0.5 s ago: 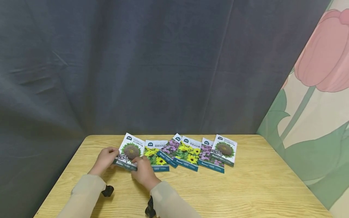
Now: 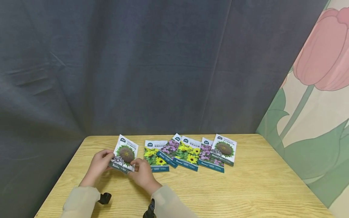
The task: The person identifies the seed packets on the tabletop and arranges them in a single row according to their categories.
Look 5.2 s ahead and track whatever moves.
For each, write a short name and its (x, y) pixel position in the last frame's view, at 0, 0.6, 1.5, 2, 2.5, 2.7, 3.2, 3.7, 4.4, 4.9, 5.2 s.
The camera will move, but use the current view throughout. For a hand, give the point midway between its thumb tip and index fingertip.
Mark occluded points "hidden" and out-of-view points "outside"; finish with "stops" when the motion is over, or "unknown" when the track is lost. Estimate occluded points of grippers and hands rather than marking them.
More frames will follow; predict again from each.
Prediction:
white seed packet with brown sunflower head: (124, 154) (123, 161) (120, 181) (117, 189) (116, 196) (114, 198) (113, 200) stops
left hand: (118, 154) (115, 161) (114, 166) (112, 169) (109, 177) (109, 180) (107, 182) (108, 183) (108, 183) (113, 171) (123, 166)
right hand: (133, 170) (139, 169) (137, 187) (132, 193) (131, 197) (129, 200) (127, 202) (126, 203) (131, 199) (131, 193) (141, 185)

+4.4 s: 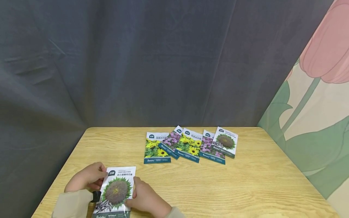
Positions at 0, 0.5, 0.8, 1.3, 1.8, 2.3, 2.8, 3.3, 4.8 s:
left hand: (111, 174) (115, 162) (126, 158) (152, 156) (186, 155) (205, 145) (216, 143) (219, 146) (215, 149)
right hand: (133, 190) (134, 184) (143, 176) (175, 164) (210, 149) (235, 144) (240, 145) (238, 147) (235, 150)

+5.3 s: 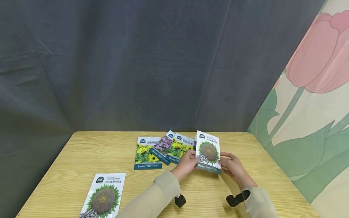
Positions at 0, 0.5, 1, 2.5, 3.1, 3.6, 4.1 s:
white seed packet with brown sunflower head: (208, 152) (203, 156) (191, 165) (147, 189) (138, 195) (136, 197) (135, 197)
left hand: (202, 157) (196, 164) (182, 173) (141, 163) (133, 170) (130, 172) (129, 173)
right hand: (223, 157) (217, 160) (207, 166) (165, 189) (156, 196) stops

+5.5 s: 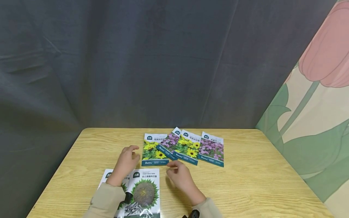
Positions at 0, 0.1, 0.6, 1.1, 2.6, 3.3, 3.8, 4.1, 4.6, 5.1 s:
seed packet with yellow flowers: (155, 150) (155, 150) (155, 149) (153, 151) (155, 151) (159, 160) (167, 170) (172, 178) (175, 185) (173, 191)
left hand: (142, 151) (143, 151) (147, 153) (144, 152) (147, 151) (149, 151) (158, 158) (163, 164) (165, 172) (162, 179)
right hand: (171, 168) (172, 165) (170, 160) (170, 161) (172, 158) (177, 165) (184, 156) (189, 154) (189, 159) (186, 166)

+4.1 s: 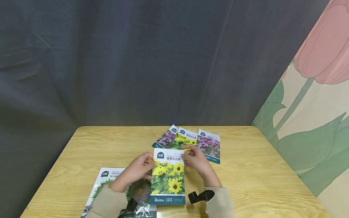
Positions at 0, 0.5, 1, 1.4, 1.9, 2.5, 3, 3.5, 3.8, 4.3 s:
seed packet with yellow flowers: (168, 176) (171, 183) (170, 189) stops
left hand: (159, 163) (161, 170) (159, 177) (158, 178) (157, 178) (157, 179) (160, 174) (167, 158) (170, 150) (173, 144)
right hand: (185, 152) (185, 157) (183, 163) (182, 166) (181, 166) (181, 167) (183, 162) (194, 155) (197, 153) (197, 152)

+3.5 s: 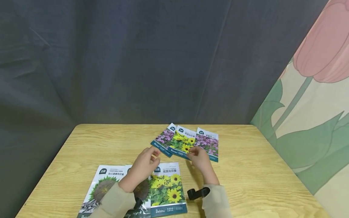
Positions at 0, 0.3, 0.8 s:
left hand: (165, 156) (168, 148) (172, 143)

